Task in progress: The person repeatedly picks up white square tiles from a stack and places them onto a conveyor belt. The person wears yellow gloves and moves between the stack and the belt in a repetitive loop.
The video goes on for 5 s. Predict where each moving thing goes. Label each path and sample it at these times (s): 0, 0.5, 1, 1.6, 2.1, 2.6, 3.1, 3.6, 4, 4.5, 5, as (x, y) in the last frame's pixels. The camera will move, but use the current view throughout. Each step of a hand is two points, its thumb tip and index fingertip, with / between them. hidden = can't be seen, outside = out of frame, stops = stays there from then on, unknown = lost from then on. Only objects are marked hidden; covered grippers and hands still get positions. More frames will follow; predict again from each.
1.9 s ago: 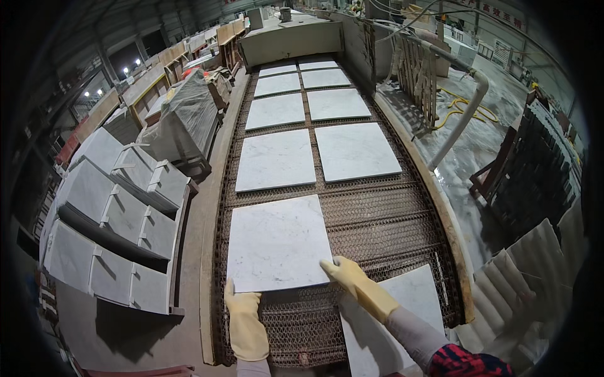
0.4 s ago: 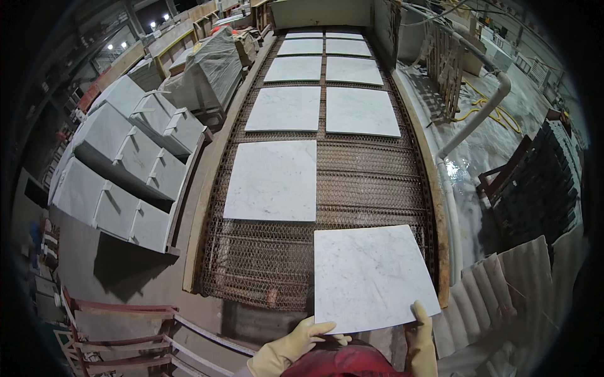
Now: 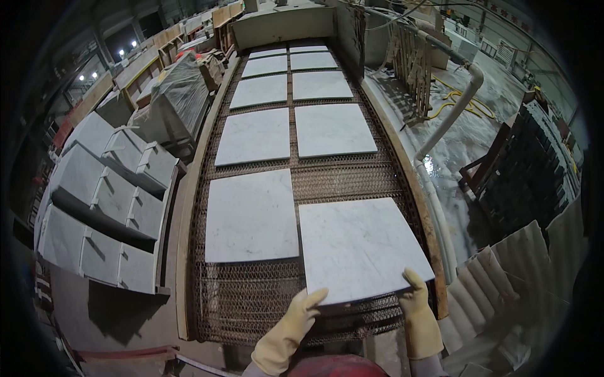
white square marble tile: (361, 249) (349, 206) (348, 202) stops
left hand: (326, 307)/(329, 287) (327, 253)/(331, 249) (315, 236)/(333, 240) (300, 298)/(319, 307) (308, 372)/(330, 375) outside outside outside outside unknown
right hand: (408, 270)/(405, 270) (384, 238)/(384, 230) (384, 228)/(381, 229) (440, 232)/(437, 223) (373, 329)/(362, 324) (359, 349)/(351, 348) outside outside outside unknown

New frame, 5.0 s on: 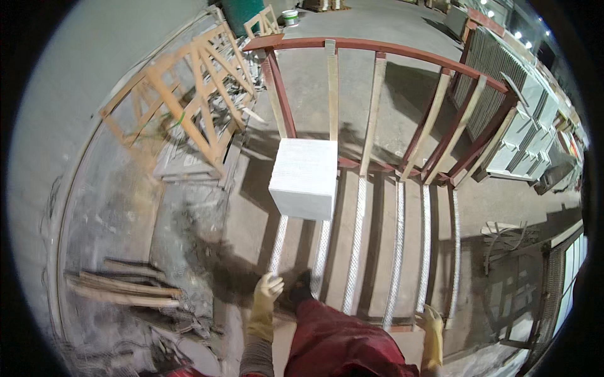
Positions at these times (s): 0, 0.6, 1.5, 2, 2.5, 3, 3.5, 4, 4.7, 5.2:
white square marble tile: hidden (306, 203) (304, 213) (302, 228) (328, 302) outside outside outside (522, 367) (539, 346)
white square marble tile: hidden (307, 201) (305, 210) (304, 225) (331, 299) outside outside outside (523, 366) (539, 345)
left hand: (272, 281)/(275, 272) (284, 190)/(281, 194) (274, 204)/(277, 204) (268, 216)/(274, 218) (312, 266)/(310, 273) (395, 342)/(392, 342) outside (505, 363)/(502, 365) (539, 333)/(537, 336) (552, 313)/(550, 317)
right hand: (429, 308)/(424, 305) (333, 266)/(331, 269) (329, 220)/(336, 212) (328, 238)/(328, 234) (357, 333)/(352, 336) outside outside outside unknown

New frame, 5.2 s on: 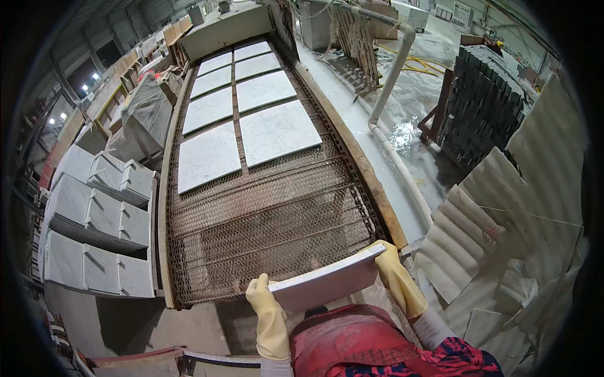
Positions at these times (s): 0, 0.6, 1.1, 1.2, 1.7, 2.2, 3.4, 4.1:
white square marble tile: (327, 283) (315, 268) (319, 266) (320, 264) (318, 262) (317, 257) (319, 256) (307, 256)
white square marble tile: (326, 276) (314, 264) (319, 266) (319, 264) (318, 262) (317, 257) (318, 256) (306, 257)
left hand: (261, 274)/(267, 281) (248, 239)/(259, 240) (279, 310)/(294, 313) (285, 311)/(300, 312) (278, 313)/(305, 312) (275, 308)/(295, 307) (278, 308)/(307, 312) (290, 310)/(290, 295)
right hand: (375, 262)/(367, 252) (356, 228)/(349, 219) (357, 221)/(353, 206) (360, 219)/(356, 205) (369, 275)/(373, 282) (367, 270)/(362, 282) (367, 273)/(383, 290) (357, 288)/(354, 288)

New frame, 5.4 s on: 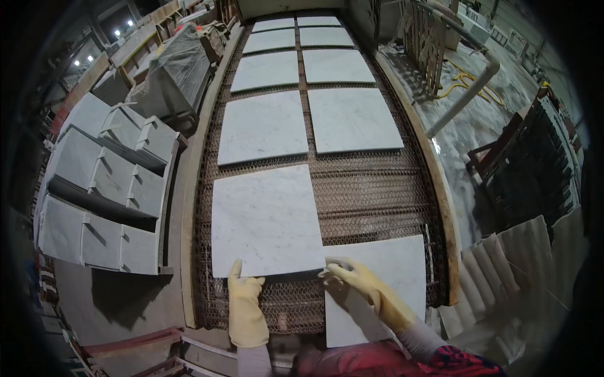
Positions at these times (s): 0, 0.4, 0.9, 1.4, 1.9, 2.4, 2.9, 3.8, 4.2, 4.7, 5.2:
white square marble tile: (266, 221) (257, 218) (255, 209) (258, 206) (259, 208) (259, 203) (259, 203) (259, 203) (257, 200) stops
white square marble tile: (377, 290) (373, 288) (369, 283) (377, 284) (374, 283) (375, 282) (390, 278) (365, 191) (363, 189) (371, 189) (371, 189)
left hand: (241, 264)/(243, 258) (223, 261)/(230, 258) (220, 255)/(227, 248) (221, 252)/(230, 246) (228, 264)/(232, 259) (336, 330)/(345, 331) (351, 332)/(351, 320) (318, 240)/(318, 242) (314, 233)/(313, 217) (315, 222)/(309, 215) (303, 241)/(295, 237)
right hand: (331, 267)/(324, 264) (400, 320)/(392, 329) (402, 323)/(386, 330) (413, 314)/(398, 323) (409, 314)/(394, 324) (407, 309)/(394, 313) (427, 303)/(425, 289) (400, 222)/(397, 216) (415, 221)/(405, 224) (453, 271)/(445, 260) (442, 326)/(435, 318)

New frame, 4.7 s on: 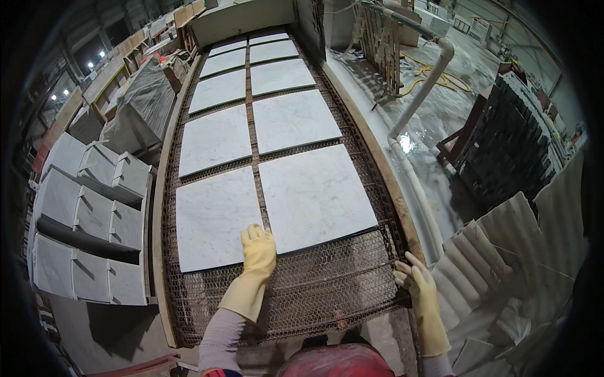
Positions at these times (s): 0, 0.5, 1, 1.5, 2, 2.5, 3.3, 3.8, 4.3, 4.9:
white square marble tile: (219, 219) (213, 217) (212, 209) stops
left hand: (269, 236)/(262, 229) (260, 255)/(252, 251) (337, 366)/(336, 373) outside unknown
right hand: (416, 266)/(409, 256) (422, 324)/(413, 316) (396, 329)/(386, 325) outside unknown

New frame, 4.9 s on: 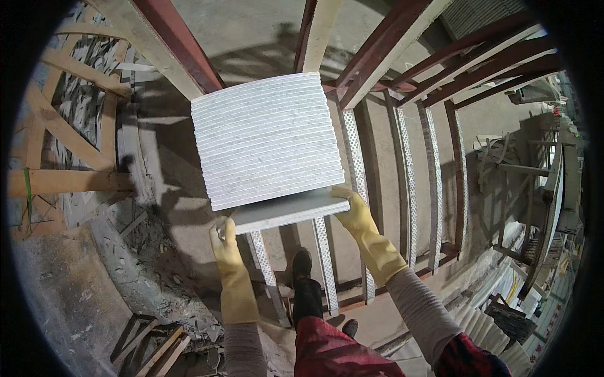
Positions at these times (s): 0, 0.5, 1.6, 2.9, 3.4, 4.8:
pair of white marble tiles: (286, 212) (312, 256) (463, 367) (514, 303) (533, 279) (524, 262)
left hand: (227, 222)/(224, 218) (246, 256)/(254, 254) (491, 348)/(484, 351) (534, 278)/(529, 282) (545, 257)/(543, 261) (529, 252)/(522, 253)
right hand: (332, 205)/(333, 191) (356, 247)/(351, 240) (473, 358)/(466, 359) (523, 304)/(520, 306) (530, 293)/(531, 292) (528, 271)/(529, 268)

